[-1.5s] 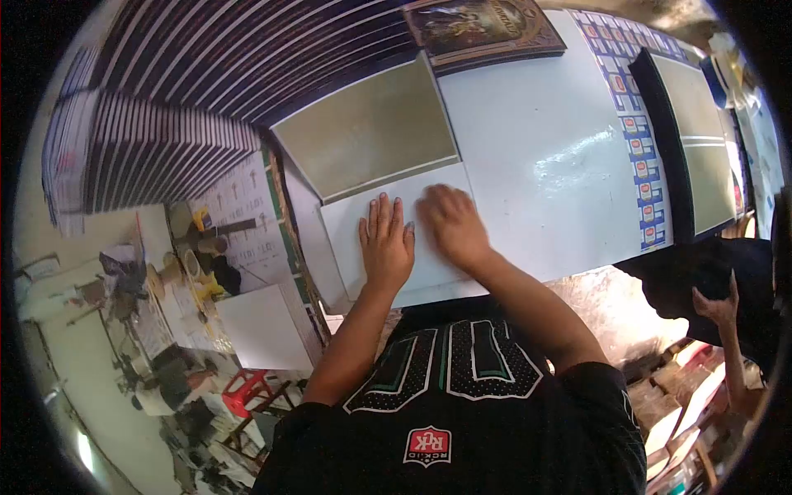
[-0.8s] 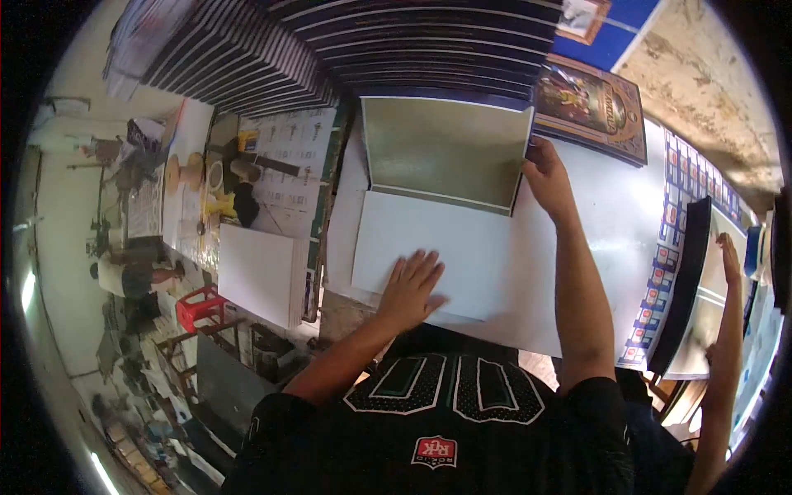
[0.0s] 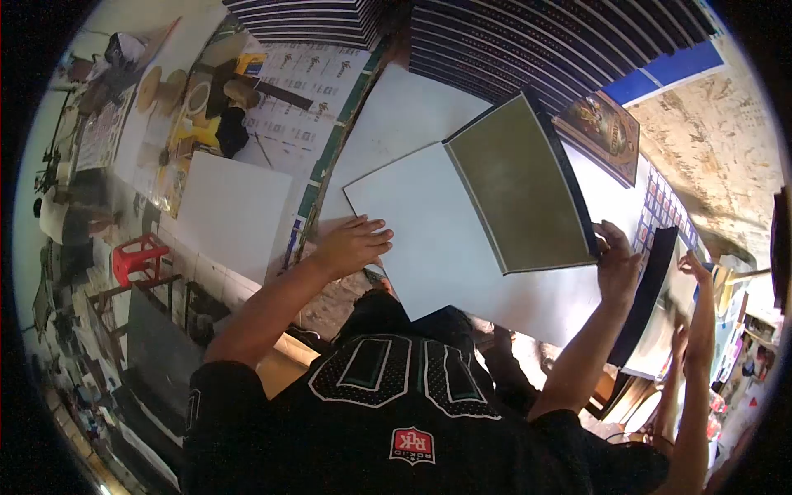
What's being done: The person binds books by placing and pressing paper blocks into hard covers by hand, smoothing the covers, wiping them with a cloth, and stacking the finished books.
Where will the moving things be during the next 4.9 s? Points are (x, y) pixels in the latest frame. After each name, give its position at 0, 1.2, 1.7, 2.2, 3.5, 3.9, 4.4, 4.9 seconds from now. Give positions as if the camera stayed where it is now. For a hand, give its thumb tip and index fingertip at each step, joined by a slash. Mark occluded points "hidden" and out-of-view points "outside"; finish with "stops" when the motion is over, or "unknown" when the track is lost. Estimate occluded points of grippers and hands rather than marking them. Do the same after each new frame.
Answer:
navy illustrated hard book cover: (520, 192) (501, 194) (399, 228) (398, 227) (409, 219) (407, 253) (401, 254) (444, 237)
white paper block: (421, 229) (420, 228) (366, 249) hidden hidden hidden hidden hidden
left hand: (377, 263)/(386, 242) (371, 258)/(384, 243) (359, 253)/(359, 228) (367, 258)/(351, 224) (426, 317)/(430, 303) (341, 230)/(359, 228) (323, 214)/(335, 218) (377, 209)/(383, 213)
right hand: (637, 249)/(600, 218) (535, 192)/(502, 176) (372, 258)/(385, 198) (362, 259)/(386, 206) (407, 258)/(401, 223) (464, 303)/(485, 254) (462, 290)/(484, 246) (497, 259)/(501, 233)

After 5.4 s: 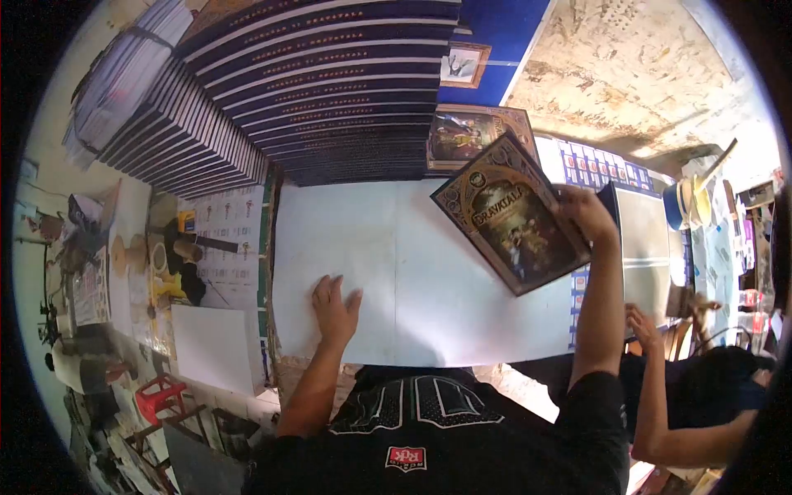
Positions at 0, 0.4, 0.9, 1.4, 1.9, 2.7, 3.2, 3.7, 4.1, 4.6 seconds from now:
navy illustrated hard book cover: (511, 217) (488, 150) (487, 143) (486, 136) (486, 146) stops
navy illustrated hard book cover: (643, 260) (643, 260) (643, 260) (643, 260) (643, 260) (643, 260) (643, 260) (643, 260) (515, 287) (503, 298)
left hand: (356, 291)/(338, 276) (361, 290)/(341, 274) (361, 289)/(343, 273) (362, 292)/(342, 275) (343, 320)/(336, 300) (196, 332)/(185, 322) (248, 322)/(240, 308) (326, 321)/(311, 288) (411, 307)/(405, 298) (441, 256)/(443, 260)
right hand: (554, 207)/(545, 190) (499, 116)/(493, 105) (498, 190)/(474, 146) (484, 180)/(479, 134) (424, 284)/(432, 264) (397, 299)/(408, 288) (387, 325)/(394, 313) (396, 365)/(398, 355) (556, 246)/(560, 245) (556, 259)/(559, 254)

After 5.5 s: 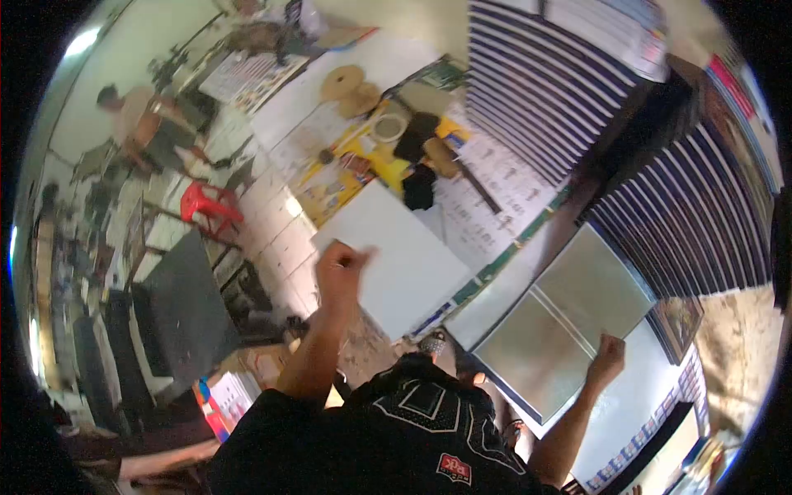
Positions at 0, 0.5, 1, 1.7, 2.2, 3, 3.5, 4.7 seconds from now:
navy illustrated hard book cover: (563, 322) (581, 303) stops
white paper block: (390, 257) (389, 263) (423, 293) (544, 369) (539, 363) (542, 356) (542, 356) (535, 351)
left hand: (367, 248)/(357, 257) (248, 287)/(253, 285) (333, 262)/(331, 243) (505, 329)/(506, 318) (502, 325)/(496, 314) (510, 316)/(505, 308) (508, 317)/(503, 309) (509, 315)/(508, 290)
right hand: (602, 331)/(603, 336) (411, 337)/(395, 310) (490, 349)/(493, 335) (581, 395)/(590, 392) (577, 392)/(584, 386) (580, 386)/(581, 385) (578, 390)/(580, 388) (584, 384)/(582, 383)

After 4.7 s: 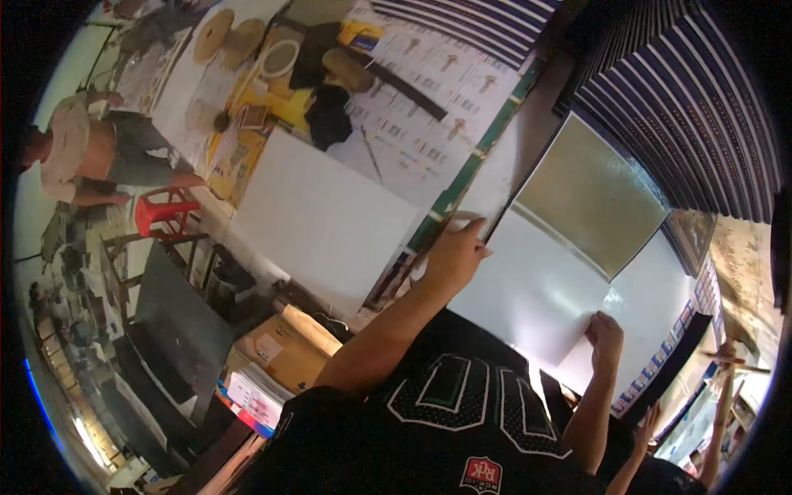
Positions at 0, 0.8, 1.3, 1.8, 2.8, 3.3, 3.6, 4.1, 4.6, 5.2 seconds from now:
left hand: (490, 250)/(481, 217) (488, 248)/(482, 218) (480, 247)/(471, 219) (476, 239)/(469, 213) (478, 237)/(470, 209) (480, 243)/(472, 217) (481, 243)/(477, 218) (544, 287)/(549, 242) (553, 288)/(548, 242) (563, 294)/(558, 249)
right hand: (596, 313)/(594, 310) (597, 313)/(595, 308) (600, 314)/(600, 311) (598, 316)/(599, 312) (599, 318)/(606, 312) (599, 315)/(606, 302) (595, 311)/(603, 295) (595, 309)/(602, 291) (592, 312)/(604, 294) (598, 314)/(602, 298)

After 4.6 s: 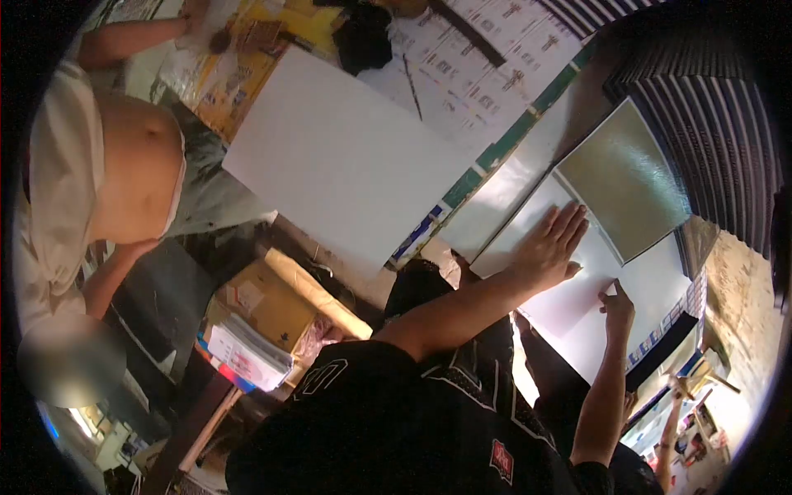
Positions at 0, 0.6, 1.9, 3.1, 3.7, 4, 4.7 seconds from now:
navy illustrated hard book cover: (622, 183) (622, 183) (653, 275) (603, 275) (566, 262) stops
white paper block: (551, 260) (558, 266) (569, 258) (554, 268) hidden hidden hidden
left hand: (580, 265)/(583, 218) (586, 272)/(589, 227) (516, 283)/(538, 269) (516, 278)/(535, 233) (517, 271)/(518, 225) (518, 273)/(519, 222) (515, 273)/(528, 226)
right hand: (602, 293)/(614, 276) (608, 295)/(612, 280) (691, 332)/(676, 295) (587, 315)/(607, 251) (514, 277)/(557, 234) (513, 278)/(559, 235) (532, 280)/(558, 243)

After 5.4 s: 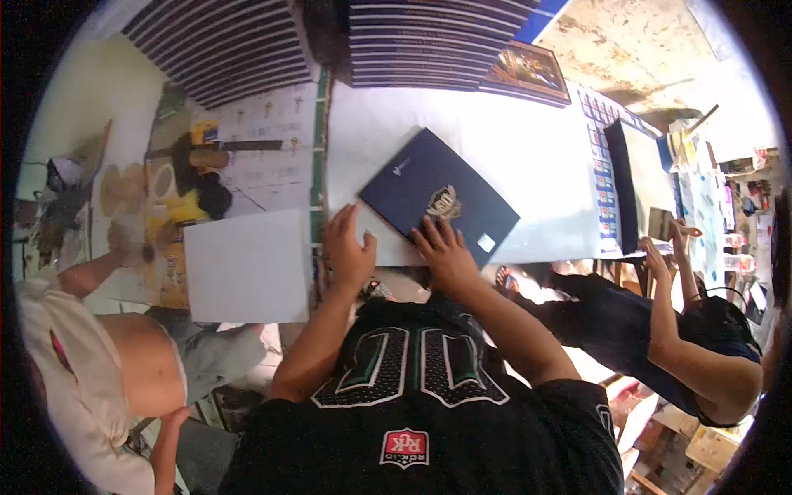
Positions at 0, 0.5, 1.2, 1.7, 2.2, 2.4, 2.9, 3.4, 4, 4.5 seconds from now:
navy illustrated hard book cover: (439, 200) (434, 180) (417, 197) (434, 193) (457, 182) (458, 184) (542, 168) (564, 78) (506, 74) (506, 74)
navy illustrated hard book cover: (651, 183) (651, 183) (651, 183) (651, 183) (651, 183) (651, 183) (651, 183) (651, 183) (651, 183) (551, 201)
left hand: (367, 230)/(355, 201) (372, 196)/(384, 197) (376, 164)/(387, 172) (396, 173)/(401, 171) (429, 163)/(429, 178) (427, 166)/(427, 176) (456, 187)/(446, 182) (427, 188)/(410, 176) (426, 189)/(412, 172) (540, 153)/(538, 160)
right hand: (432, 256)/(419, 225) (511, 216)/(504, 167) (517, 199)/(504, 165) (520, 205)/(508, 171) (512, 208)/(501, 181) (516, 204)/(510, 184) (606, 177)/(602, 158) (574, 89)/(577, 87) (533, 86)/(533, 99) (595, 163)/(600, 171)

